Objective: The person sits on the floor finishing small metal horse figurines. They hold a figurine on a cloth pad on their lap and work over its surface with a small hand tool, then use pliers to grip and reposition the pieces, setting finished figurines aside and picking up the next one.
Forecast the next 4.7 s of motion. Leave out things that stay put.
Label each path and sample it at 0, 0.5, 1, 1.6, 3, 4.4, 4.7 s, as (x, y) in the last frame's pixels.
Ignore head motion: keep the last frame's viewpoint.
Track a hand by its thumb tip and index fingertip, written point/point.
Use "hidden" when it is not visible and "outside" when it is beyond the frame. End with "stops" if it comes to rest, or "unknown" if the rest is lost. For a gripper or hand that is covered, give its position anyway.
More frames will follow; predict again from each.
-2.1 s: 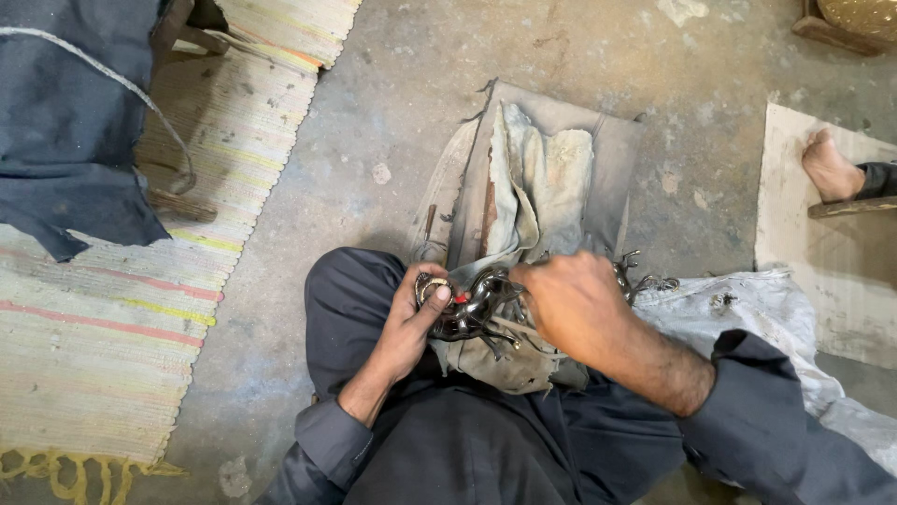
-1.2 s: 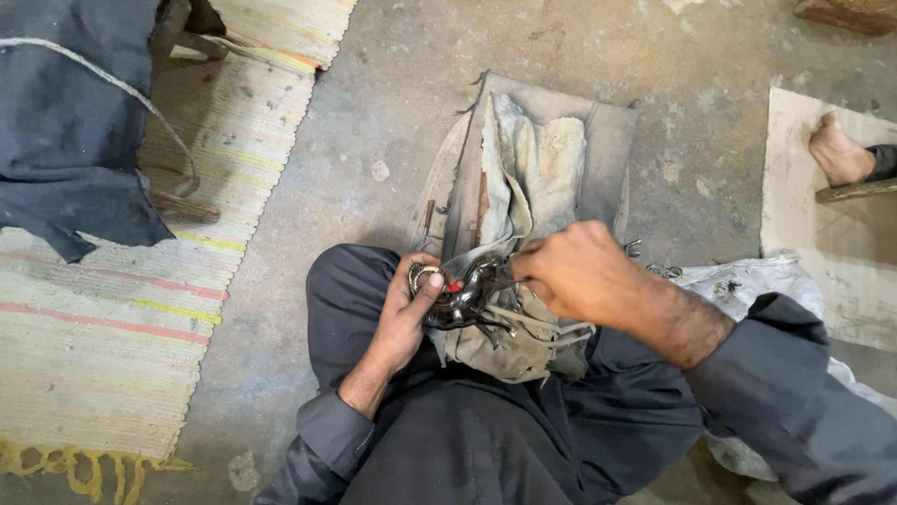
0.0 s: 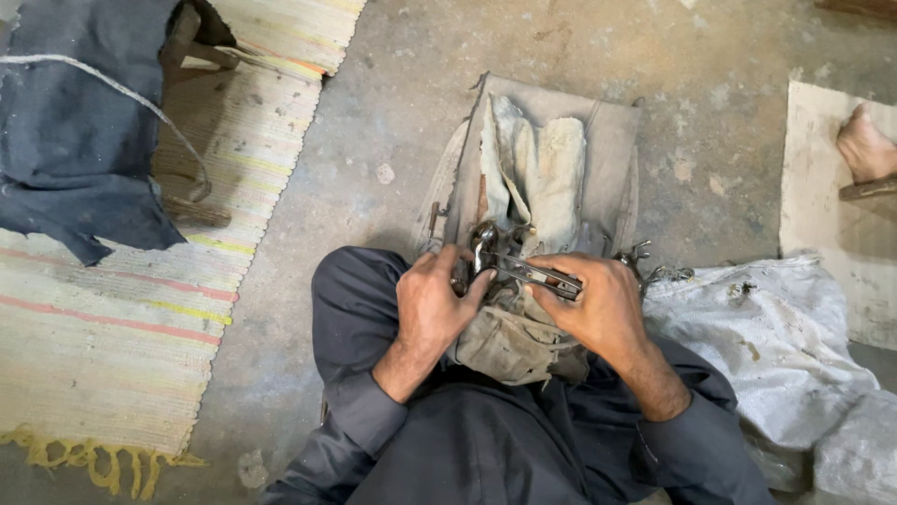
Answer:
two-pronged metal hand tool: (540, 276) (538, 269) (511, 261) (524, 267) (526, 265) (531, 266) (499, 270)
left hand: (489, 274)/(466, 257) (490, 271)/(467, 260) (489, 274)/(469, 261) (486, 276)/(494, 259) (485, 276)/(493, 259) (472, 260)/(477, 254) (470, 261)/(474, 255)
right hand: (529, 287)/(531, 258) (535, 283)/(531, 253) (535, 284)/(511, 267) (521, 272)/(538, 266) (523, 278)/(524, 250) (526, 281)/(537, 259) (516, 303)/(510, 285)

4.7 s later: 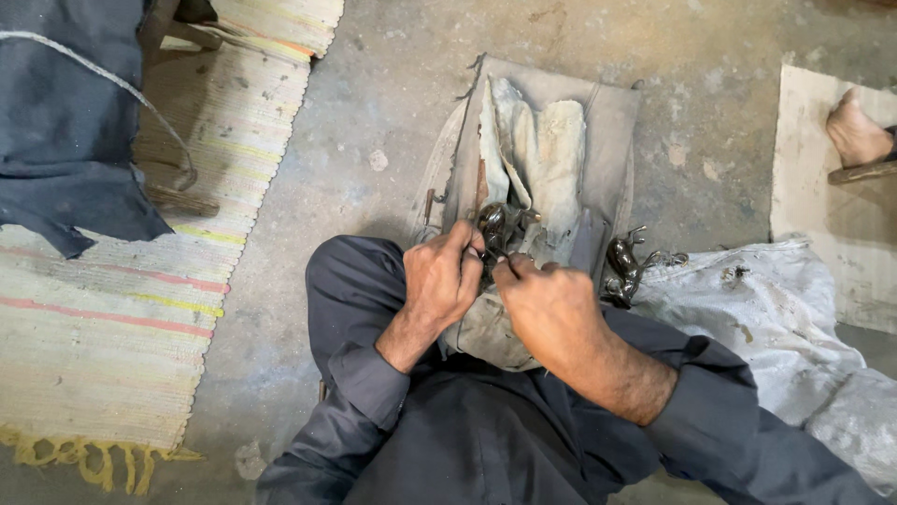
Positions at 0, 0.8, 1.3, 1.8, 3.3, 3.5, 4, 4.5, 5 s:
shiny dark metal animal figurine: (491, 233) (489, 236) (482, 243) (463, 247) (392, 194) stops
shiny dark metal animal figurine: (624, 267) (624, 267) (624, 267) (633, 255) (578, 270) (539, 270) (479, 276) stops
two-pronged metal hand tool: (499, 258) (528, 251) (530, 243) (644, 286) (594, 299) (568, 296) (544, 278) (546, 266) (541, 269)
left hand: (470, 250)/(474, 244) (467, 250)/(472, 247) (459, 257)/(460, 246) (422, 219)/(419, 250) (543, 357)/(535, 282) (512, 314)/(502, 294) (450, 271)/(443, 275) (463, 277)/(448, 279) (461, 277)/(448, 281)
right hand: (517, 291)/(510, 273) (542, 259)/(536, 242) (537, 258)/(540, 237) (623, 259)/(630, 264) (575, 309)/(570, 290) (539, 299)/(538, 294) (539, 304)/(536, 272) (539, 280)/(547, 253) (531, 286)/(536, 256)

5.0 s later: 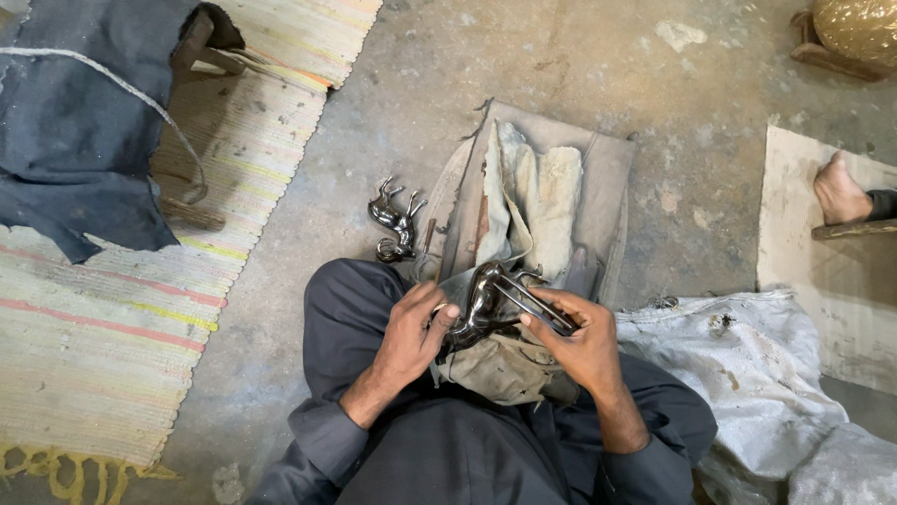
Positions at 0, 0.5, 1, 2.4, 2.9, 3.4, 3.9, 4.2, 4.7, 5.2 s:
two-pronged metal hand tool: (535, 303) (538, 303) (537, 303) (523, 256) (509, 271) (524, 288) (511, 267) (516, 266) (537, 317) (535, 315)
left hand: (458, 306)/(445, 309) (459, 306)/(446, 308) (459, 306)/(445, 309) (462, 308)/(449, 303) (461, 307)/(446, 307) (459, 310)/(442, 309) (456, 311)/(441, 311) (455, 308)/(438, 311) (483, 315)/(442, 315) (486, 311)/(446, 314)
right hand: (526, 319)/(532, 290) (530, 317)/(536, 287) (526, 317)/(532, 284) (522, 263)/(518, 261) (518, 274)/(510, 269) (530, 299)/(520, 289) (557, 304)/(527, 285) (554, 292)/(545, 283) (527, 334)/(529, 302) (526, 332)/(527, 302)

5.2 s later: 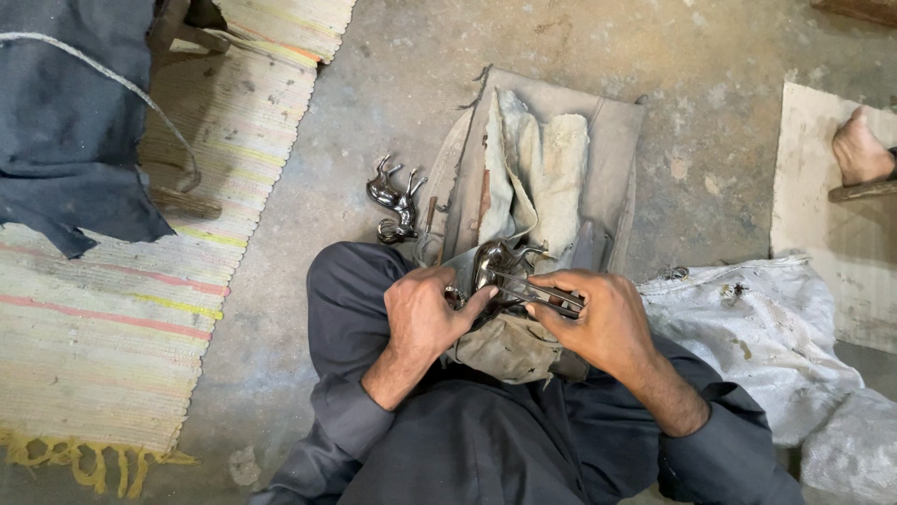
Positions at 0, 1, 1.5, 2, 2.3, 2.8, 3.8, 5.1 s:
two-pronged metal hand tool: (541, 293) (513, 296) (511, 284) (508, 272) (519, 277) (515, 283) (508, 296) (537, 274)
left hand: (491, 292)/(450, 295) (487, 286)/(456, 290) (490, 282)/(450, 292) (473, 275)/(453, 277) (458, 270)/(455, 273) (460, 269)/(456, 268) (461, 270)/(456, 280) (453, 281)/(444, 267)
right hand: (533, 311)/(533, 280) (541, 322)/(526, 312) (543, 303)/(520, 291) (530, 302)/(525, 288) (542, 304)/(512, 278) (505, 296)/(506, 290) (526, 325)/(517, 313) (542, 291)/(545, 266)

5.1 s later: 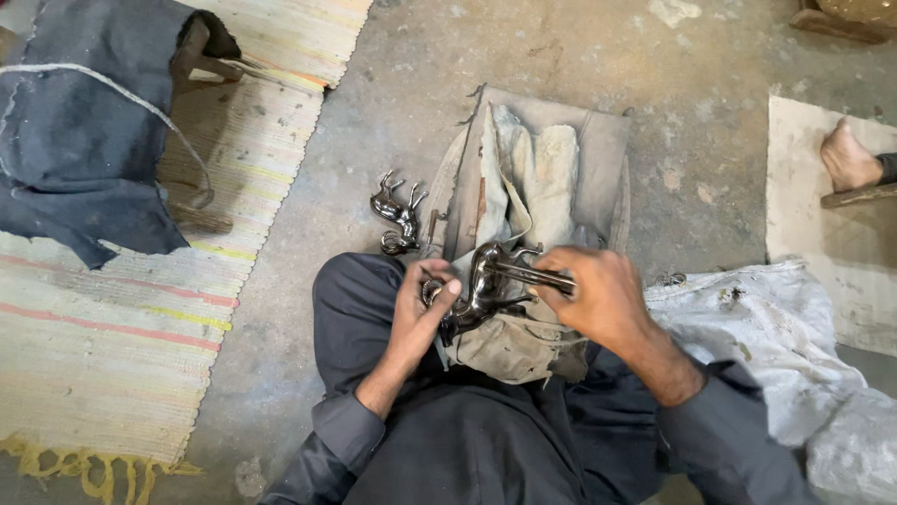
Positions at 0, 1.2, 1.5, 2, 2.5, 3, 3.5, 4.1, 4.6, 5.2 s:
shiny dark metal animal figurine: (478, 286) (544, 286) (539, 289) stops
two-pronged metal hand tool: (534, 275) (610, 310) (596, 290) (588, 278) (573, 266) (560, 259) stops
left hand: (454, 285)/(445, 272) (549, 289)/(538, 241) (545, 290)/(533, 244) (548, 293)/(537, 245) (548, 296)/(547, 249) (550, 298)/(547, 255) (550, 299)/(549, 254) (549, 298)/(544, 248) (550, 297)/(539, 245) (547, 298)/(548, 254)
right hand: (540, 291)/(542, 267) (624, 311)/(600, 300) (583, 302)/(597, 268) (579, 290)/(586, 259) (594, 279)/(563, 264) (577, 266)/(564, 259) (586, 267)/(571, 261) (577, 262)/(557, 253) (565, 272)/(562, 264) (579, 262)/(566, 250)

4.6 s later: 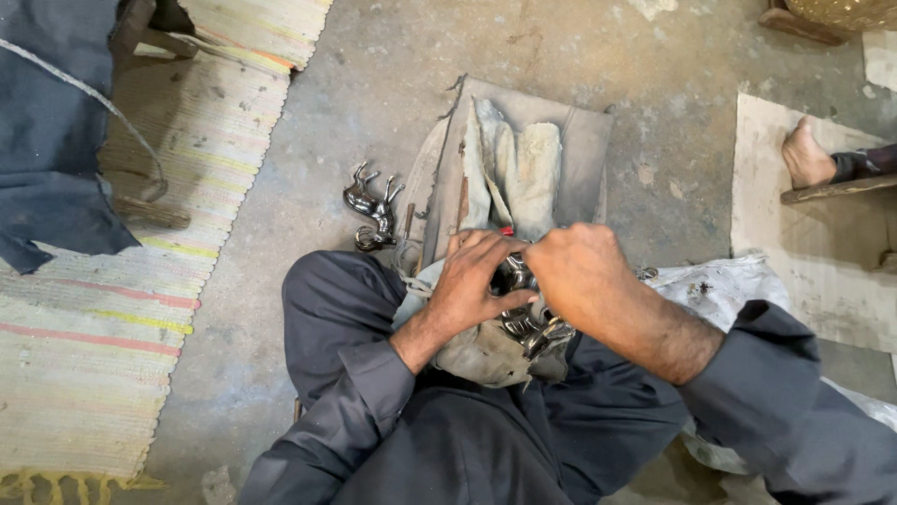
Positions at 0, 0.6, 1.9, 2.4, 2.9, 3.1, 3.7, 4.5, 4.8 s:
two-pronged metal hand tool: (543, 259) (545, 259) hidden (560, 286) (528, 272) hidden hidden hidden hidden
left hand: (534, 300)/(523, 247) (531, 302)/(532, 256) (527, 302)/(527, 254) (525, 305)/(529, 252) (525, 298)/(529, 252) (524, 294)/(525, 251) (521, 294)/(525, 251) (506, 277)/(533, 252) (498, 274)/(531, 251)
right hand: (550, 275)/(546, 267) (564, 266)/(551, 253) (559, 245)/(549, 241) (565, 292)/(564, 282) (541, 287)/(546, 277) (548, 281)/(545, 273) (545, 285)/(544, 279) (558, 314)/(553, 306) (558, 298)/(548, 288)

